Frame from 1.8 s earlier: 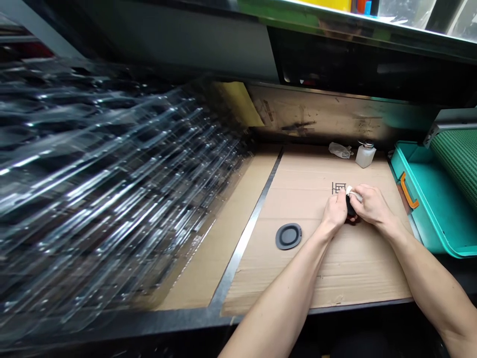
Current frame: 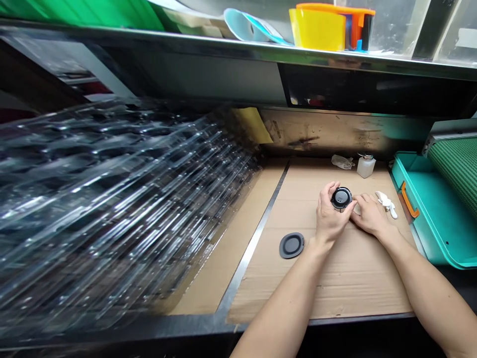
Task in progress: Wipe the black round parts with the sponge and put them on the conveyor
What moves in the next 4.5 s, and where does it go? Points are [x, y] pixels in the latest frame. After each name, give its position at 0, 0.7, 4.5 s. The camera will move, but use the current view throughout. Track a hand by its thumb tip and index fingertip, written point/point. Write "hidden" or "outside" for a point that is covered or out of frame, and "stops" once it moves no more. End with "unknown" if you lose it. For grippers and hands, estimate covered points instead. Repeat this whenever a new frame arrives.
black round part: [341, 197] [312, 184] [309, 181]
left hand: [355, 203]/[335, 183] [319, 183]/[314, 177] [341, 192]/[351, 192]

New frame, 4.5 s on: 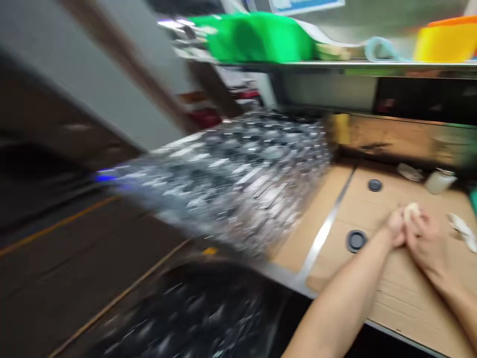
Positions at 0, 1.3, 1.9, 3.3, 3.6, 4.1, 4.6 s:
black round part: hidden [412, 217] [411, 223] [407, 205] [408, 205] [414, 221] [419, 227]
cream half-round sponge: hidden [419, 221] [412, 219] [420, 222] [429, 228] stops
small white cloth: [464, 232] [464, 232] [464, 232] [464, 232] [451, 227] [428, 218] [425, 216]
left hand: [413, 206]/[427, 210] [405, 205]/[418, 209] [407, 205]/[419, 209] [395, 197]/[414, 199] [396, 197]/[417, 201] [411, 201]/[423, 216] [419, 207]/[424, 232]

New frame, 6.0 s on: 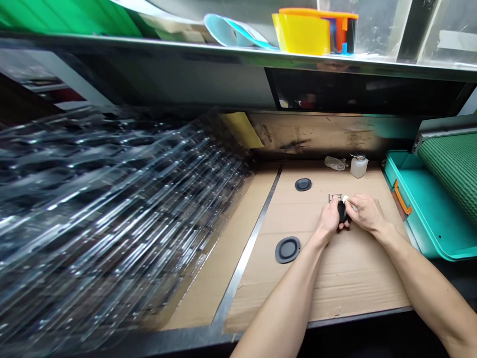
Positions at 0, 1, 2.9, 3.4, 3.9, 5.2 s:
black round part: [342, 211] [330, 200] hidden [277, 251] [291, 252] [297, 251]
small white cloth: [346, 200] hidden hidden [387, 201] stops
left hand: [337, 195]/[348, 210] [331, 189]/[342, 193] [307, 238]/[291, 244] [283, 253]/[281, 233] [293, 256]/[293, 241] [301, 257]/[303, 244]
right hand: [349, 202]/[349, 209] [341, 212]/[336, 205] unknown

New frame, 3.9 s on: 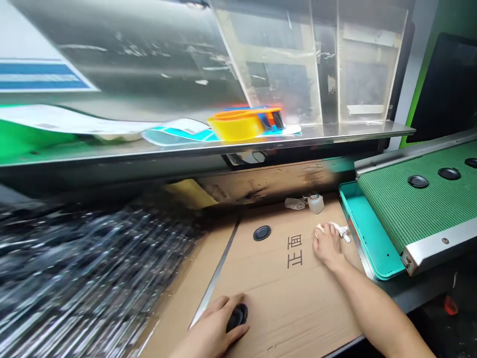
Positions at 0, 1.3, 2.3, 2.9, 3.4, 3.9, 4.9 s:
black round part: [237, 317] [247, 310] [234, 324] stops
red pen: hidden hidden hidden [283, 252] [281, 256] [248, 259] [270, 249]
left hand: [245, 320]/[248, 300] [252, 318]/[257, 302] [269, 198]/[272, 207] [279, 258]/[286, 247] [264, 267]/[258, 276] [264, 254]/[270, 252] [273, 250]/[279, 263]
right hand: [317, 238]/[316, 234] [317, 235]/[319, 229] [306, 236]/[303, 234] [287, 251]/[289, 261] [300, 239]/[303, 246] [289, 256]/[291, 248] [281, 258]/[282, 245]

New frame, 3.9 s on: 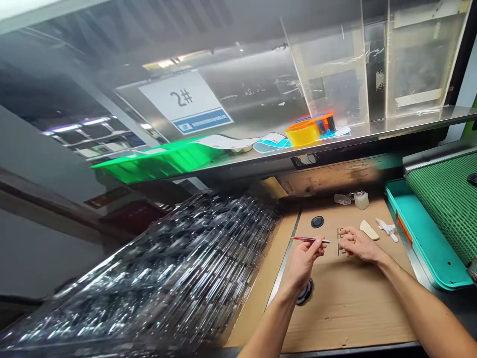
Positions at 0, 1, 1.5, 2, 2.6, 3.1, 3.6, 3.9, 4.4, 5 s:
red pen: [311, 240] [325, 235] [343, 229] [349, 221] [375, 209] [348, 225] [403, 319] [433, 328] [359, 223] [360, 222]
white printed label strip: [222, 142] [222, 142] [206, 130] [181, 111] [332, 233] [323, 236] [368, 299] [371, 306] [362, 290] [348, 289]
left hand: [322, 238]/[325, 238] [329, 236]/[332, 248] unknown
right hand: [340, 243]/[341, 238] [335, 244]/[333, 234] [342, 237]/[337, 237] [348, 229]/[344, 220] [374, 208]/[370, 211] [336, 247]/[343, 227] [387, 336]/[387, 319] [414, 331]/[412, 317] [347, 222]/[356, 225] [345, 229]/[348, 230]

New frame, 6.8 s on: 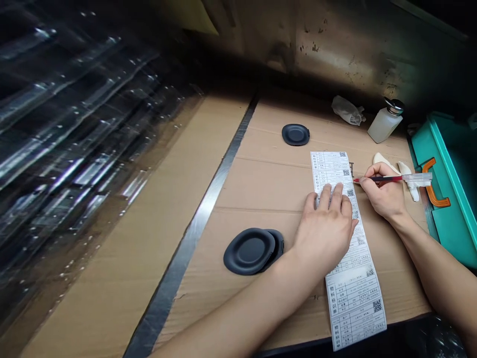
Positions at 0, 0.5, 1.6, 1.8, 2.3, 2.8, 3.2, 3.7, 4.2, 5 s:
red pen: [392, 179] [389, 179] [396, 188] [396, 188] [394, 189] [400, 187] [395, 194] [390, 193] [395, 193] [390, 195]
white printed label strip: [348, 252] [349, 250] [351, 248] [351, 248] [351, 247] [349, 245] [346, 244] stops
left hand: [353, 218]/[347, 199] [354, 219]/[348, 199] [354, 227]/[347, 201] [354, 227]/[347, 200] [355, 227]/[348, 200] [349, 214]/[345, 194] [347, 210]/[343, 199] stops
right hand: [362, 178]/[368, 180] [360, 179]/[364, 181] [367, 188]/[373, 190] [366, 188]/[372, 191] [365, 190]/[371, 192] [369, 188]/[376, 190] [364, 194]/[372, 196] [359, 192]/[367, 195] [362, 191]/[371, 194] [360, 196]/[367, 198]

